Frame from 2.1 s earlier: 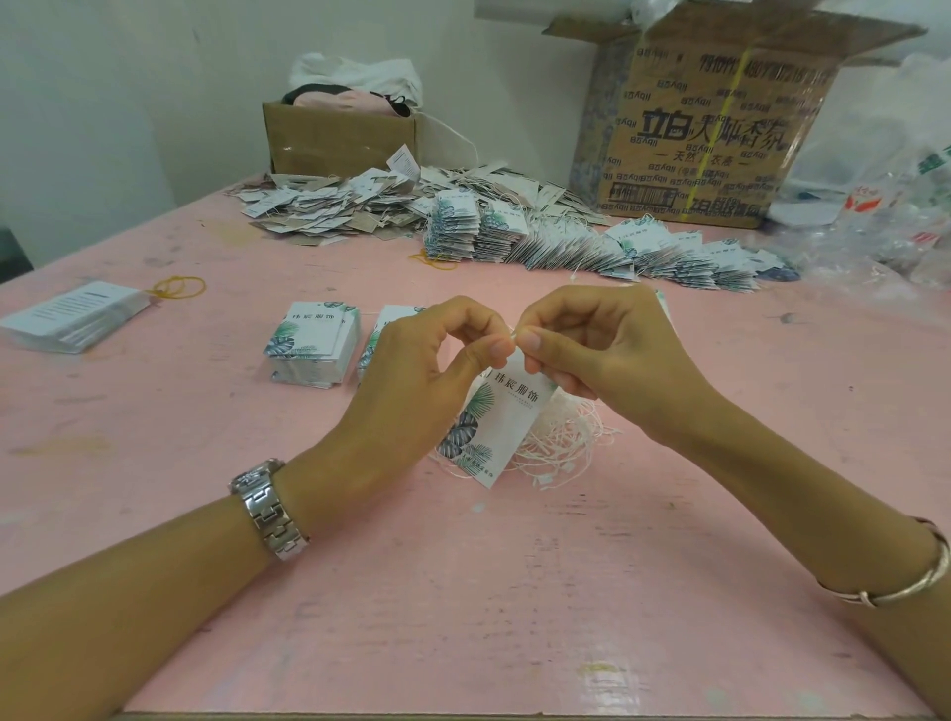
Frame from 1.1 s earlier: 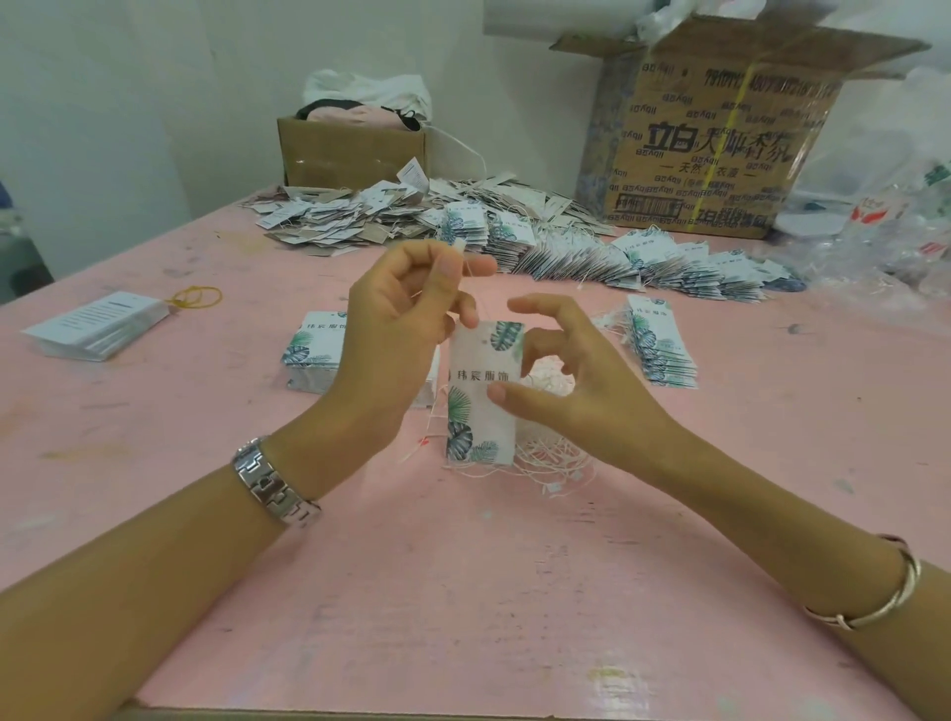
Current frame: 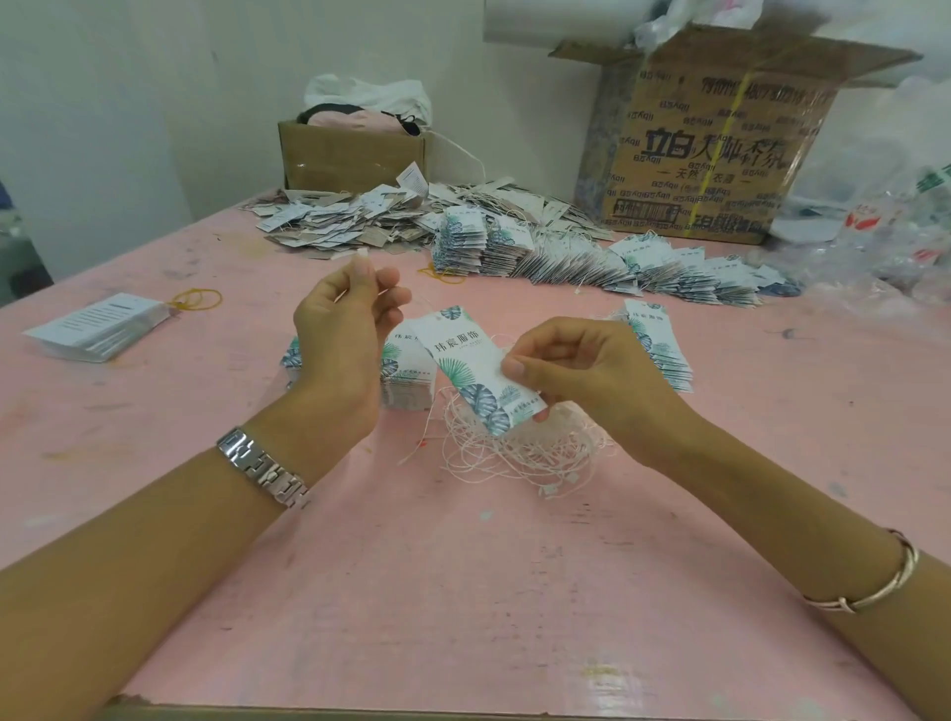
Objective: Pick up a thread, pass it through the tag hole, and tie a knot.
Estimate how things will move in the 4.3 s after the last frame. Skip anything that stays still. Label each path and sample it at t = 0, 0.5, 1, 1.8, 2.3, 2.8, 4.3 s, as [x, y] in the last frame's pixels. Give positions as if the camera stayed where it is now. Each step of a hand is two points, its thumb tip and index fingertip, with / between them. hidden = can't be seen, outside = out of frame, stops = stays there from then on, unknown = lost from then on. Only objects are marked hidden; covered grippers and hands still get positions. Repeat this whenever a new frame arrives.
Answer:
white leaf-print hang tag: [475, 370] [573, 290] [655, 295] [660, 316] stops
left hand: [362, 259]/[384, 267] [431, 287]/[432, 290] [479, 304]/[466, 302] [493, 309]/[480, 309] [495, 311]/[483, 314] [492, 313]/[481, 318] [520, 330]/[518, 335]
right hand: [509, 370]/[509, 364] [585, 305]/[577, 298] [669, 298]/[668, 289] [679, 324]/[670, 322] [641, 323]/[689, 308] [626, 341]/[690, 309] [531, 332]/[527, 341]

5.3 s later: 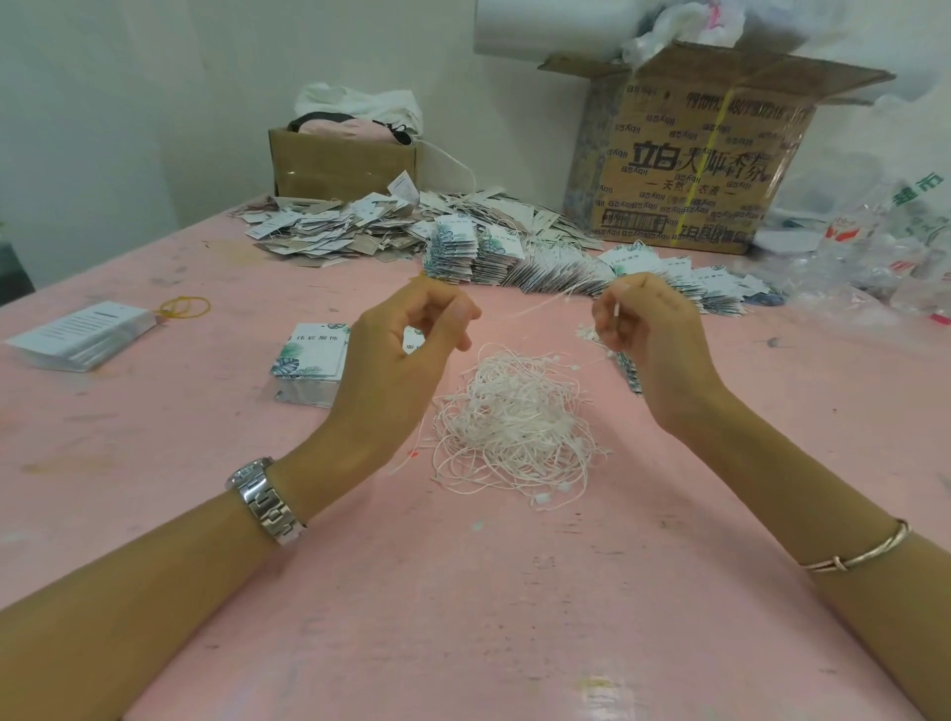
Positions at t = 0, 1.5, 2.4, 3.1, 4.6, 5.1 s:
white tag thread: [535, 305] [509, 359] [515, 361] [508, 370] [525, 352] [518, 361]
narrow leaf-print hang tag: hidden hidden [412, 356] [410, 361] [506, 366] [500, 376]
left hand: [465, 302]/[476, 316] [528, 349]/[525, 390] [453, 381]/[427, 347] [416, 374]/[420, 357] [325, 332]/[259, 353] [307, 330]/[248, 353]
right hand: [611, 293]/[613, 306] [522, 359]/[504, 372] [521, 371]/[519, 367] [515, 377]/[515, 377] [529, 353]/[527, 354] [521, 361]/[520, 361]

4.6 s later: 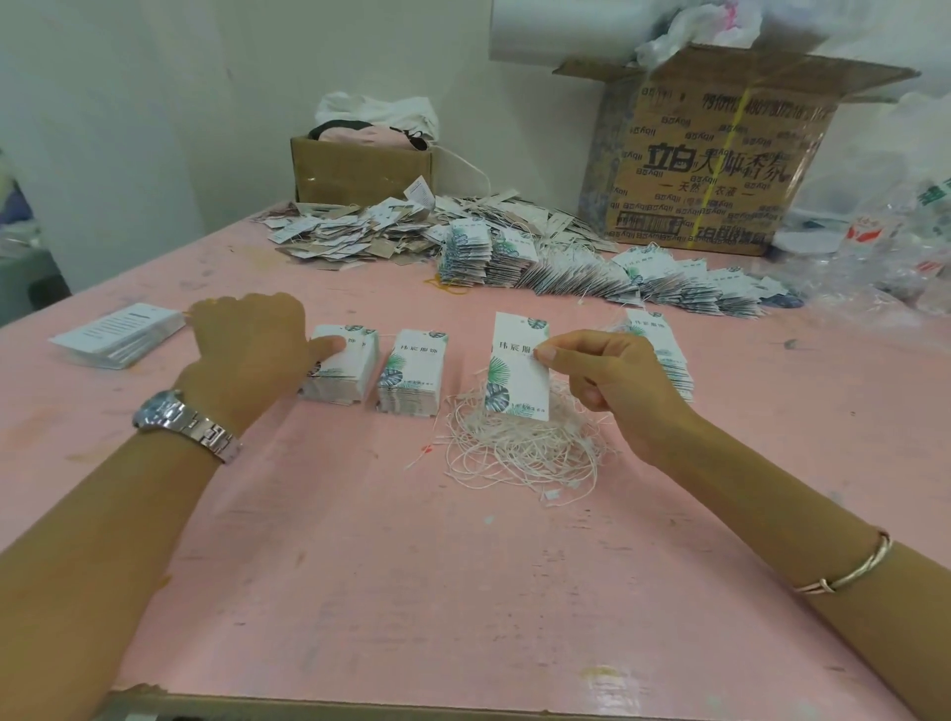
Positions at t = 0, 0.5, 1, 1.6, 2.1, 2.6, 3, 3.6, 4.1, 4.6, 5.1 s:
white tag thread: [536, 352] [529, 361] [527, 362] [533, 335] [530, 346] [530, 346] [560, 307] [566, 319] [546, 327] [530, 343] [522, 345]
white leaf-print hang tag: [340, 349] [335, 347] [327, 323] [499, 337] [500, 359] [501, 363] [503, 363] [522, 378] [521, 392] [512, 406] [503, 412]
left hand: [343, 333]/[281, 352] [327, 330]/[271, 352] [332, 301]/[309, 333] [485, 314]/[473, 346] [494, 334]/[497, 330] [500, 345]/[505, 326] [499, 343]/[502, 323] [512, 357]/[521, 343] [517, 355]/[497, 323] [524, 355]/[521, 341] [528, 354]/[515, 349]
right hand: [541, 353]/[539, 354] [533, 361]/[531, 361] [532, 363]/[531, 362] [539, 341]/[540, 337] [532, 348]/[530, 347] [534, 347]/[531, 342] [563, 315]/[564, 310] [554, 333]/[544, 323] [545, 348]/[535, 337] [539, 355]/[524, 351] [530, 359]/[513, 343]

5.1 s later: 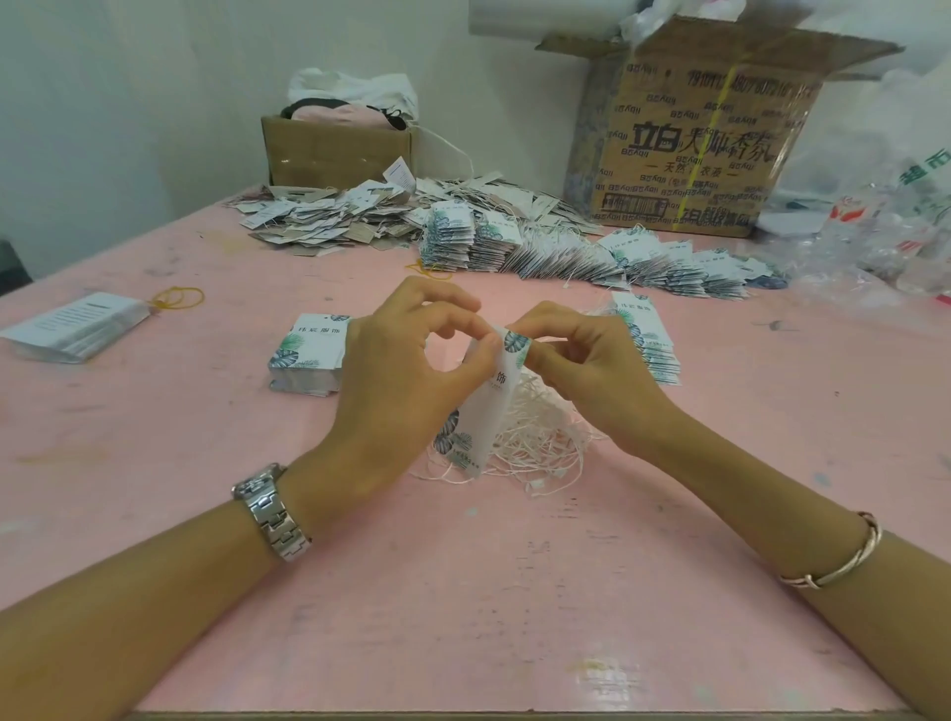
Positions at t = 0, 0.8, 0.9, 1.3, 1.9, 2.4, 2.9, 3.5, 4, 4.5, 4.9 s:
white tag thread: [504, 330] [522, 302] [519, 302] [506, 302] [530, 311] [542, 317] [521, 330] [514, 338] [516, 345] [512, 348] [533, 318]
white leaf-print hang tag: [483, 400] [484, 368] [480, 364] [448, 357] [472, 377] [486, 404] stops
left hand: [510, 339]/[497, 334] [461, 305]/[451, 312] [451, 294]/[442, 302] [425, 268]/[423, 274] [474, 290]/[482, 273] [512, 324]/[511, 317] [511, 328]/[513, 329] [510, 341]/[509, 345] [515, 344]/[512, 347] [519, 346]/[511, 351] [499, 330]/[514, 309]
right hand: [512, 344]/[494, 328] [561, 299]/[554, 310] [560, 302]/[554, 315] [566, 307]/[553, 314] [569, 291]/[542, 285] [568, 288]/[560, 278] [540, 328]/[536, 306] [521, 339]/[521, 322] [526, 355]/[522, 343] [519, 357]/[521, 339] [554, 307]/[544, 288]

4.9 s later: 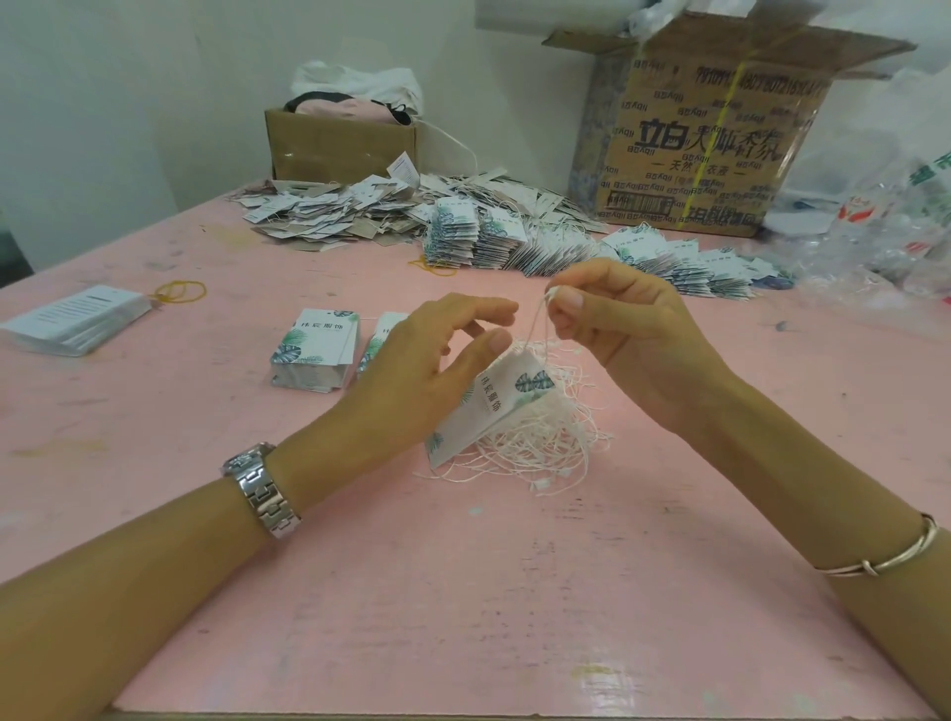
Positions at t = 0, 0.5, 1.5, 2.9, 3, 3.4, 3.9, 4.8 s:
white tag thread: [541, 315] [581, 276] hidden hidden hidden hidden hidden hidden
white leaf-print hang tag: [492, 404] [494, 405] [473, 327] [648, 312] [648, 313] [645, 312] [644, 312] [650, 307]
left hand: [505, 328]/[521, 306] [503, 360]/[525, 339] [437, 297]/[440, 290] [474, 320]/[476, 316] [476, 321]/[478, 318] [479, 327]/[481, 324] [483, 329]/[486, 327] [525, 372]/[520, 368]
right hand: [563, 304]/[552, 285] [599, 270]/[595, 249] [520, 348]/[519, 328] [676, 319]/[675, 310] [678, 319]/[675, 313] [678, 325]/[675, 321] [671, 310]/[664, 309] [527, 360]/[524, 356]

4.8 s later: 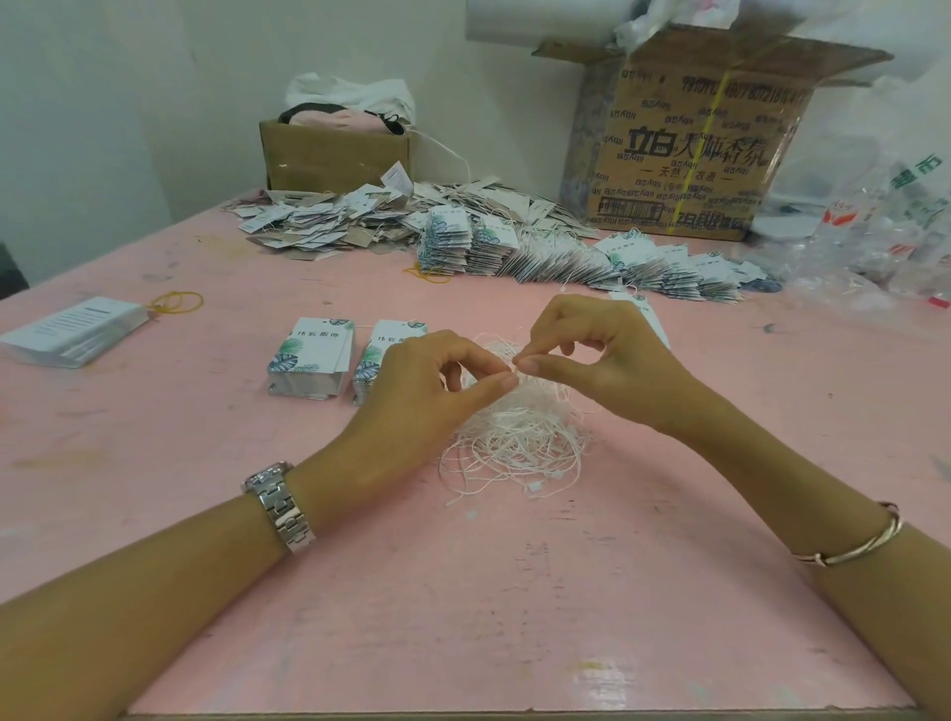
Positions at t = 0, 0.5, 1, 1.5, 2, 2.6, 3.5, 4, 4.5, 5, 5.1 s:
white tag thread: [516, 367] [530, 332] [535, 315] [546, 314] [507, 351] [533, 310] [516, 339] [517, 317] [533, 312] [521, 330] [521, 331]
narrow leaf-print hang tag: [388, 343] [388, 343] [388, 343] [388, 343] [388, 343] [388, 343] [398, 353] [467, 296] [516, 319] [509, 342] [509, 343]
left hand: [516, 377]/[512, 373] [514, 387]/[516, 382] [518, 348]/[523, 356] [480, 315]/[495, 328] [508, 340]/[513, 365] [426, 374]/[413, 327] [410, 357]/[411, 344] [462, 293]/[446, 297] [377, 261]/[338, 243] [310, 333]/[231, 348] [303, 328]/[227, 344]
right hand: [519, 366]/[516, 361] [550, 298]/[546, 297] [560, 286]/[560, 290] [594, 297]/[592, 306] [511, 350]/[500, 345] [536, 309]/[538, 322] [520, 335]/[516, 346] [527, 313]/[521, 320] [544, 311]/[536, 320] [528, 326]/[524, 336] [528, 328]/[524, 337]

